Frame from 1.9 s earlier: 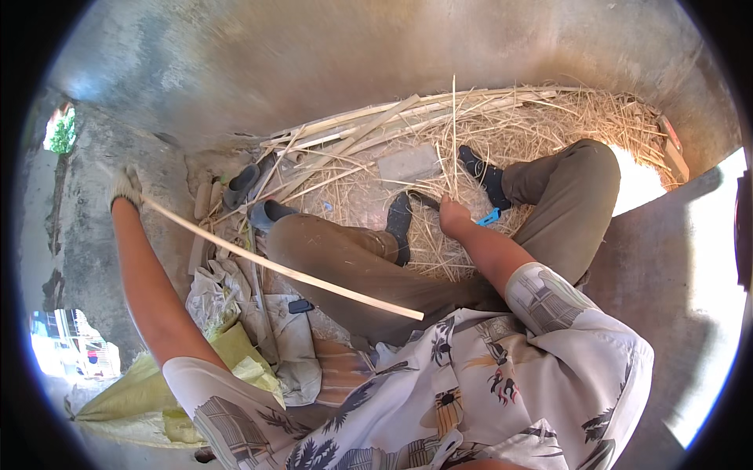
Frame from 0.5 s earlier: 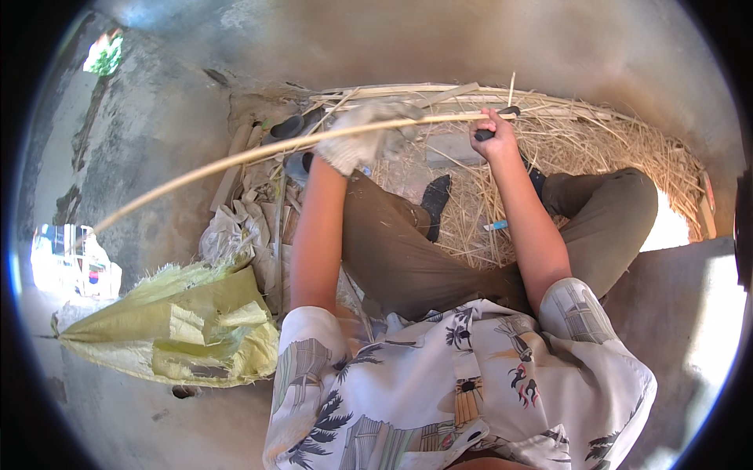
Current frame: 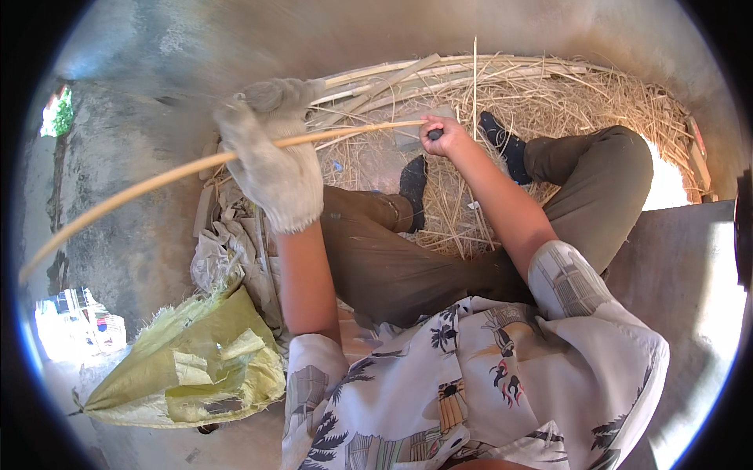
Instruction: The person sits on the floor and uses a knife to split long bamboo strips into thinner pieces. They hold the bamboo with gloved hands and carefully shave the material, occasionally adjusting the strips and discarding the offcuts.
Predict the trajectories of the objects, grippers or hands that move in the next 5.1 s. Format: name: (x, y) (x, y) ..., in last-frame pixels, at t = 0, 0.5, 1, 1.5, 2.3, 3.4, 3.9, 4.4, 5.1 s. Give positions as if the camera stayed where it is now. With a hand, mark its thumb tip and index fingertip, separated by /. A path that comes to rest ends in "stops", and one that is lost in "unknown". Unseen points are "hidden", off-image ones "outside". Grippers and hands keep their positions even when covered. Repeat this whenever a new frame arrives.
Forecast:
long bamboo strip: (224, 157) (263, 66) (276, 55) (279, 47) (290, 53) (281, 62) (283, 56) (276, 67) (272, 74)
large black knife: (435, 134) (460, 159) (452, 151) (443, 132) (433, 134) (426, 98) (430, 133) stops
left hand: (234, 119)/(281, 90) (261, 42)/(279, 56) (255, 22)/(262, 34) (271, 23)/(283, 29) (271, 18)/(288, 28) (266, 28)/(272, 51) (273, 24)/(278, 48) (265, 31)/(273, 52) (259, 45)/(264, 66)
right hand: (430, 113)/(423, 117) (461, 184)/(467, 195) (454, 176)/(458, 188) (445, 153)/(452, 163) (441, 153)/(449, 158) (418, 117)/(422, 122) (436, 148)/(444, 155) stops

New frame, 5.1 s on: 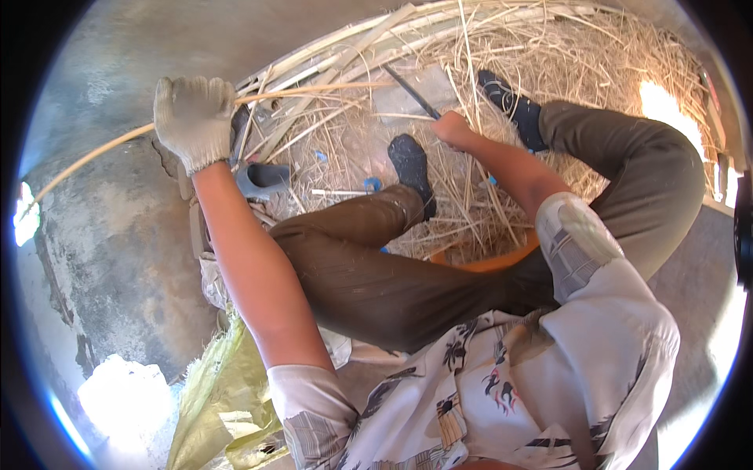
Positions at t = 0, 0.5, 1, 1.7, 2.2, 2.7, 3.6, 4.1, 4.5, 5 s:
long bamboo strip: (194, 113) (194, 111) (194, 89) (196, 89) (199, 85) (194, 108) (189, 86) (197, 66) (216, 50) (200, 76)
large black knife: (418, 98) (419, 94) (430, 94) (424, 102) (414, 87) (427, 96) (431, 97) (424, 97) (417, 81) (407, 109)
left hand: (163, 85)/(179, 109) (166, 83)/(183, 108) (181, 49)/(187, 88) (177, 52)/(187, 82) (179, 54)/(192, 78) (158, 120)/(190, 121) (140, 102)/(181, 76) (127, 108)/(191, 71) (134, 77)/(201, 54) (135, 107)/(188, 70)
right hand: (427, 118)/(437, 123) (417, 110)/(426, 112) (429, 114)/(436, 116) (420, 119)/(426, 122) (428, 103)/(439, 111) (424, 104)/(435, 109) (434, 123)/(444, 126) (430, 121)/(432, 126) (422, 110)/(430, 120) (418, 122)/(421, 134)

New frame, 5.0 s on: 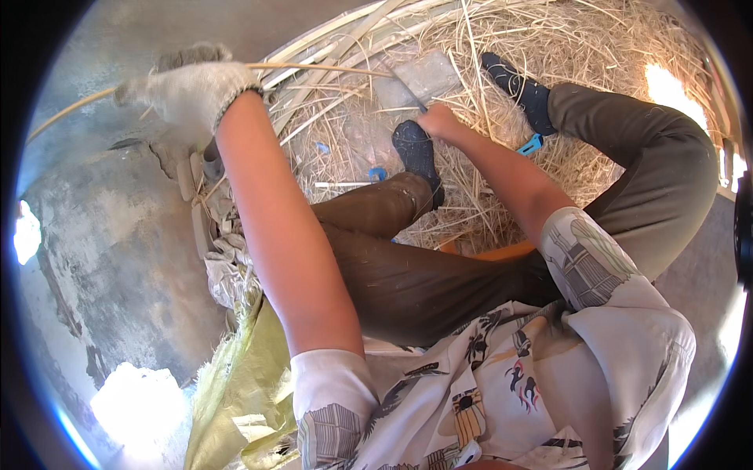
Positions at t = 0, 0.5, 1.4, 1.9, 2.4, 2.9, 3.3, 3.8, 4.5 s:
long bamboo strip: (188, 70) (177, 99) (178, 94) (175, 90) (195, 64) (215, 33) (214, 31) (312, 57) (303, 45)
large black knife: (411, 94) (431, 80) (416, 81) (423, 97) (425, 70) (450, 55) (429, 82) (437, 76) (445, 48)
left hand: (121, 110)/(175, 65) (127, 136)/(168, 97) (137, 128)/(188, 92) (143, 88)/(190, 69) (160, 63)/(214, 43) (170, 23)/(235, 13) (165, 24)/(229, 10) (171, 10)/(227, 14) outside/(233, 11)
right hand: (423, 107)/(426, 119) (423, 90)/(432, 99) (407, 95)/(412, 100) (425, 120)/(437, 127) (429, 102)/(435, 112) (440, 86)/(443, 94) (434, 110)/(441, 123) (439, 95)/(444, 105) (440, 84)/(442, 98)

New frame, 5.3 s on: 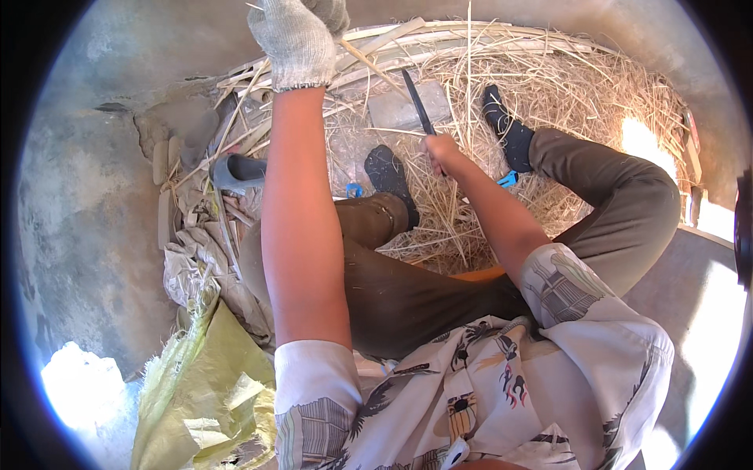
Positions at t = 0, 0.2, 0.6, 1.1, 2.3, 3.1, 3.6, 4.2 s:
long bamboo strip: (344, 43) (359, 37) (353, 45) (263, 9) (206, 63) (240, 5) outside (482, 48)
large black knife: (421, 113) (434, 116) (445, 94) (429, 114) (438, 106) (445, 120) stops
blue utility knife: (507, 180) (507, 180) (507, 180) (507, 180) (507, 180) outside hidden hidden
left hand: outside outside outside outside/(308, 9) (119, 80)/(146, 53) (152, 127)/(157, 105) (543, 330)/(519, 268) (479, 87)/(497, 86)
right hand: (429, 135)/(431, 146) (434, 130)/(434, 140) (433, 120)/(434, 131) (431, 141)/(432, 151) (471, 124)/(480, 124) outside outside outside

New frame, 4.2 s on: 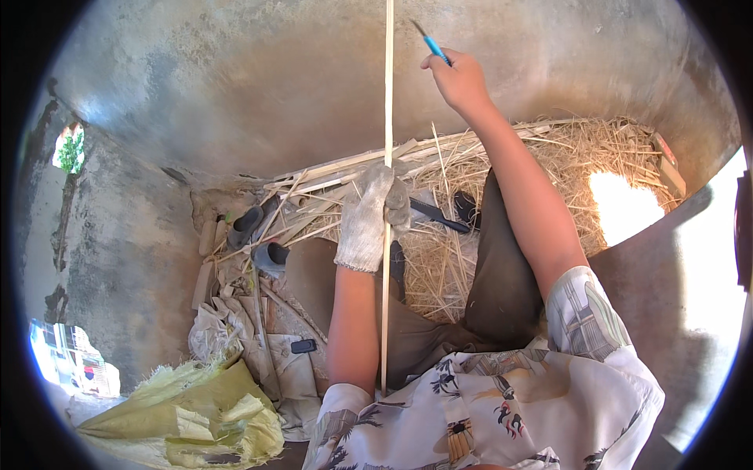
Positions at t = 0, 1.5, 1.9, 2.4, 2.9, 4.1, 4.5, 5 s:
long bamboo strip: (388, 153) (428, 192) (444, 195) (433, 198) (450, 190) (478, 190) (541, 214) (478, 199)
blue utility knife: (438, 52) (477, 2) (494, 56) (455, 106) (500, 32) (501, 174) (610, 8) (508, 148)
left hand: (387, 170)/(403, 169) (428, 225)/(429, 234) (449, 212)/(451, 225) (440, 212)/(435, 215) (451, 231)/(449, 222) (470, 244)/(476, 230) (502, 280)/(508, 259) (470, 258)/(473, 260)
right hand: (432, 62)/(430, 71) (492, 5)/(495, 8) (499, 56)/(507, 61) (476, 89)/(478, 94) (513, 43)/(514, 43) (509, 142)/(521, 150) (608, 21)/(612, 33) (516, 134)/(518, 133)

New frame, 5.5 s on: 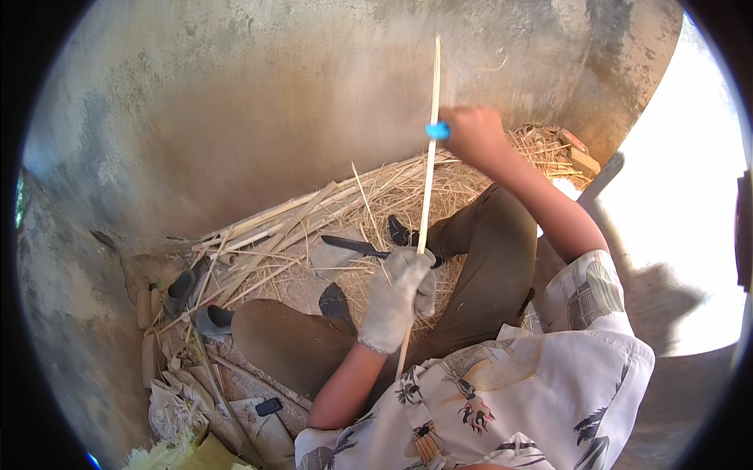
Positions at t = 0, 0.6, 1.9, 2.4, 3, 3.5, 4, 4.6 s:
long bamboo strip: (426, 211) (419, 226) (429, 224) (418, 222) (415, 217) (418, 224) (402, 216) (456, 220)
blue utility knife: (442, 130) (442, 154) (454, 141) (450, 73) (442, 181) (449, 46) (419, 171) (492, 51)
left hand: (421, 257)/(429, 260) (420, 255)/(419, 256) (425, 266)/(421, 265) (418, 269)/(413, 260) (417, 266)/(416, 264) (417, 277)/(418, 268) (402, 259)/(410, 266) (439, 287)/(449, 293)
right hand: (441, 130)/(448, 127) (455, 150)/(459, 152) (468, 142)/(469, 148) (465, 75)/(468, 78) (438, 173)/(449, 172) (458, 51)/(458, 55) (426, 163)/(431, 163) (482, 51)/(489, 65)

